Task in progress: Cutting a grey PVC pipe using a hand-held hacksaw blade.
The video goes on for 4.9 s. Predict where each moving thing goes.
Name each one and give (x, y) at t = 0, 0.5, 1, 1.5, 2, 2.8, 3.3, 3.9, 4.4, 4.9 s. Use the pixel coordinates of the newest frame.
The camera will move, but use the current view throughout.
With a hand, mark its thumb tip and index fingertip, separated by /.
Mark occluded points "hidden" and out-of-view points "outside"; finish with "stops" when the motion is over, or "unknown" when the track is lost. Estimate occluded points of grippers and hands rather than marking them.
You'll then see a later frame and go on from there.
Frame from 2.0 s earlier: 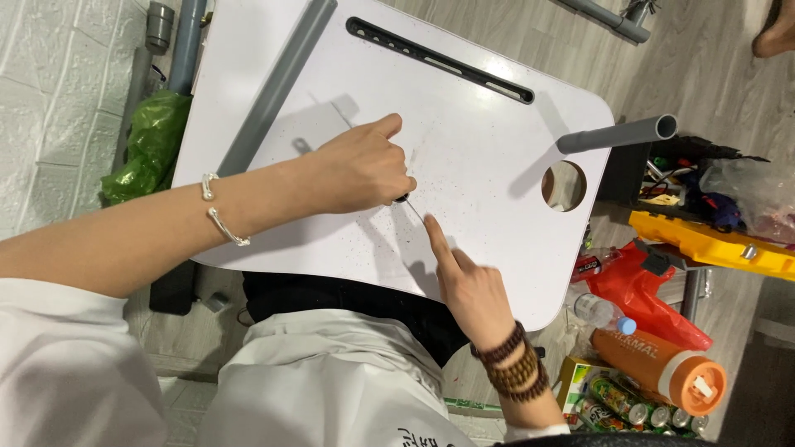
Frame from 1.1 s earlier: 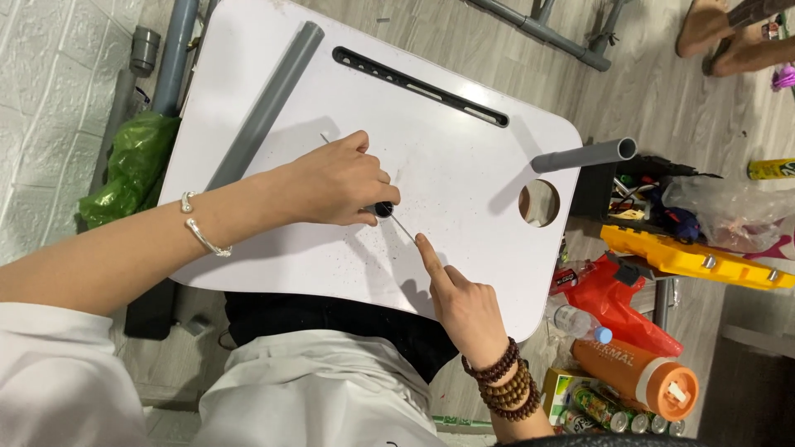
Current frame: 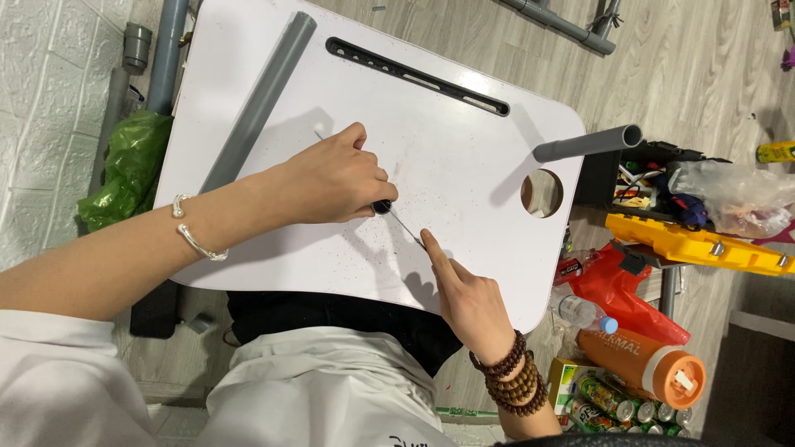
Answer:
short grey PVC pipe: (381, 206) (381, 202) (382, 202) (380, 199) (385, 211) (373, 208) (377, 216) (382, 226) (378, 226) (374, 219)
left hand: (375, 214)/(373, 201) (377, 214)/(367, 201) (372, 211)/(360, 201) (371, 210)/(361, 199) (371, 216)/(361, 206) (365, 226)/(359, 209) (368, 228)/(362, 209) (375, 232)/(370, 217) (374, 226)/(369, 214) (368, 229)/(369, 212)
right hand: (440, 275)/(429, 228) (458, 271)/(434, 222) (458, 274)/(436, 227) (448, 258)/(426, 212) (442, 254)/(413, 209) (453, 258)/(422, 218) (467, 263)/(437, 222) (450, 252)/(409, 215) (444, 251)/(411, 214) (464, 256)/(436, 219)

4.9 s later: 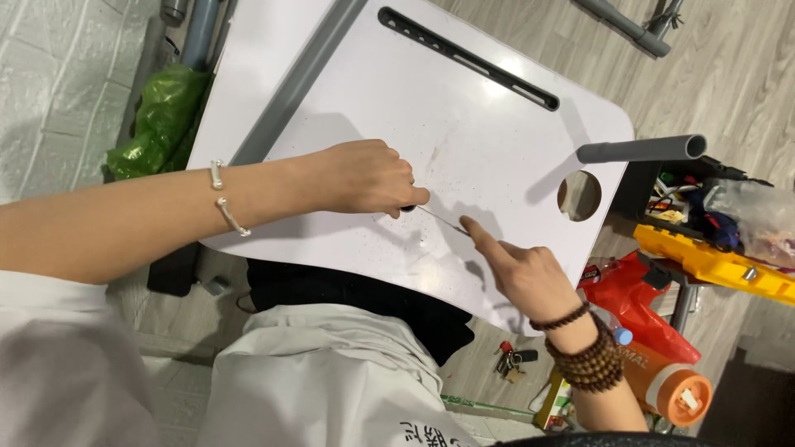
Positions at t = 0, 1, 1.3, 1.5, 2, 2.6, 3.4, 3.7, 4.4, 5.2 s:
short grey PVC pipe: (406, 207) (408, 210) (412, 215) (413, 217) (417, 220) (417, 217) (417, 212) hidden hidden (420, 218)
hacksaw blade: (430, 214) (430, 217) (428, 218) (436, 217) (434, 222) (446, 224) (435, 212) (439, 218) (438, 215) (438, 224)
left hand: (399, 216)/(402, 199) (402, 216)/(403, 199) (405, 217)/(411, 203) (407, 210)/(416, 202) (410, 216)/(422, 206) (412, 214)/(420, 204) (418, 215)/(421, 210) (422, 214)/(429, 206) (415, 208)/(417, 202) (418, 215)/(417, 210)
right hand: (493, 255)/(471, 214) (476, 265)/(464, 221) (457, 254)/(446, 211) (482, 246)/(457, 210) (473, 254)/(447, 209) (476, 255)/(460, 217) (461, 232)/(468, 221) (461, 237)/(472, 231) (463, 234)/(475, 229) (471, 250)/(472, 235)

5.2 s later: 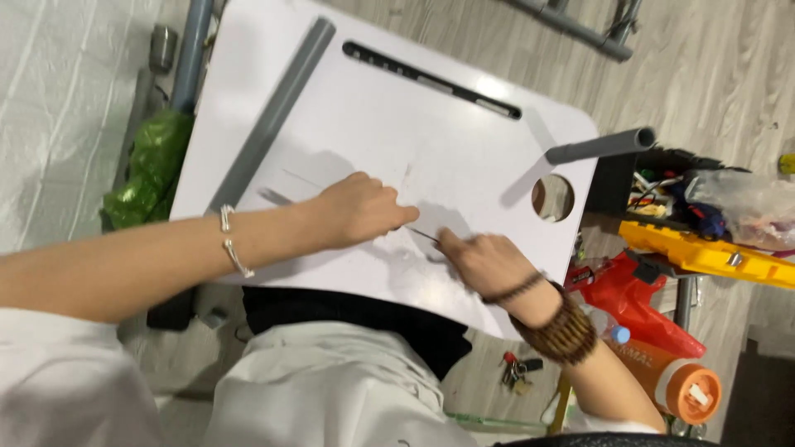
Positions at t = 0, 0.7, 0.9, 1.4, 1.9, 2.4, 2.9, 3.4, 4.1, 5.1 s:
short grey PVC pipe: (396, 227) (388, 216) (379, 212) (366, 215) (368, 192) (353, 197) (355, 211) (370, 205) (391, 221) (388, 202)
hacksaw blade: (416, 231) (403, 218) (420, 224) (390, 217) (422, 205) (402, 213) (387, 219) (407, 215) (410, 223) (405, 172)
left hand: (394, 224)/(393, 220) (385, 227)/(408, 204) (374, 225)/(396, 200) (360, 232)/(370, 205) (365, 206)/(375, 181) (350, 215)/(347, 195) (351, 226)/(354, 204) (365, 222)/(373, 202) (387, 230)/(399, 208) (363, 206)/(349, 174)
right hand: (450, 254)/(450, 239) (440, 239)/(442, 226) (452, 250)/(459, 232) (416, 244)/(414, 234) (451, 243)/(444, 223) (449, 244)/(449, 231) (412, 241)/(411, 228) (443, 243)/(438, 226) (432, 241)/(447, 235) (438, 242)/(446, 255)

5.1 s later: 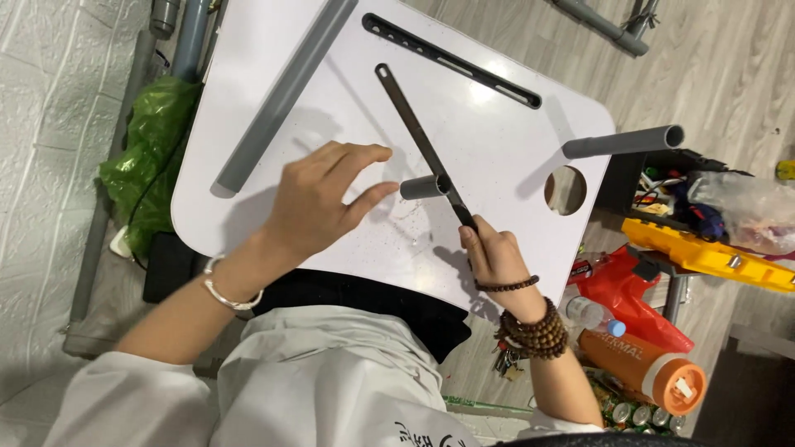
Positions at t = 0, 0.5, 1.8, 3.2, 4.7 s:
short grey PVC pipe: (421, 187) (418, 220) (431, 202) (409, 163) (409, 163)
hacksaw blade: (432, 159) (459, 187) (451, 158) (428, 166) (430, 162)
left hand: (396, 190)/(384, 156) (437, 240)/(439, 216) (421, 160)/(421, 206) (394, 117)/(411, 166) (397, 128)/(406, 182)
right hand: (461, 232)/(467, 245) (456, 261)/(441, 276) (450, 250)/(439, 257) (428, 253)/(417, 254) (425, 249)/(415, 260)

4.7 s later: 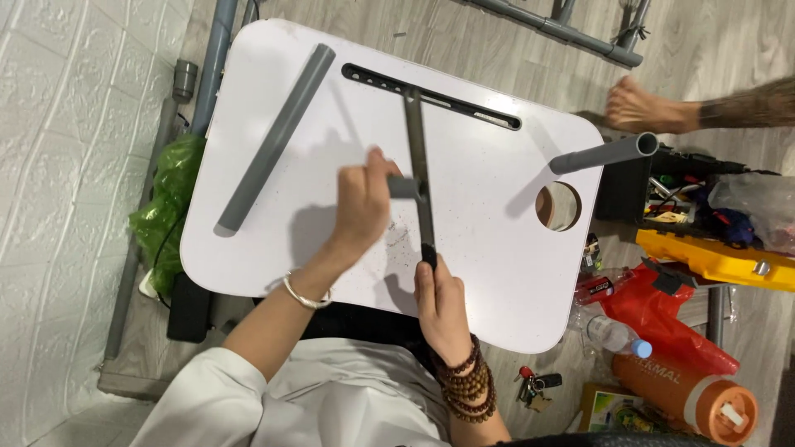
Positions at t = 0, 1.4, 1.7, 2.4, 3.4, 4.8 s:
short grey PVC pipe: (399, 186) (405, 191) (414, 197) (423, 214) (399, 200) (413, 208)
hacksaw blade: (421, 184) (419, 180) (428, 182) (446, 195) (424, 194) (437, 184)
left hand: (383, 155)/(398, 203) (388, 165)/(402, 210) (401, 170)/(407, 211) (410, 178)/(426, 222) (381, 166)/(400, 208) (390, 167)/(406, 206)
right hand: (423, 265)/(416, 277) (506, 382)/(522, 406) unknown

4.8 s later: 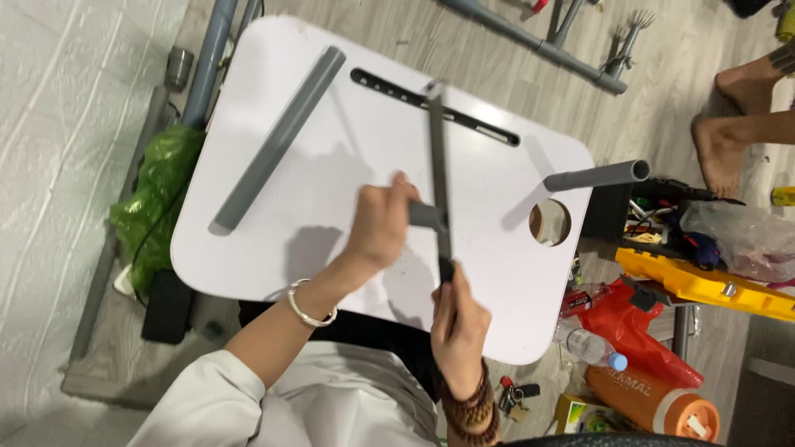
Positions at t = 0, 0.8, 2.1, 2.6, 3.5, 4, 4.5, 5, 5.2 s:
short grey PVC pipe: (420, 215) (432, 237) (426, 227) (406, 217) (419, 215) (441, 225) (438, 220) (434, 203) (421, 189)
hacksaw blade: (441, 192) (456, 220) (414, 173) (426, 189) (447, 186) (470, 181) (468, 178) (456, 190) (439, 213)
left hand: (401, 173)/(411, 212) (419, 193)/(423, 236) (398, 187)/(439, 222) (382, 178)/(413, 221) (398, 173)/(405, 206) (417, 180)/(424, 215) (410, 177)/(416, 222) (407, 157)/(417, 202) (395, 153)/(404, 194)
right hand: (450, 286)/(456, 257) (454, 296)/(458, 268) (433, 279)/(438, 269) (423, 283)/(419, 288) (423, 271)/(414, 292) (434, 274)/(424, 293) (437, 275)/(427, 295) (428, 285)/(420, 307) (426, 292)/(419, 312)

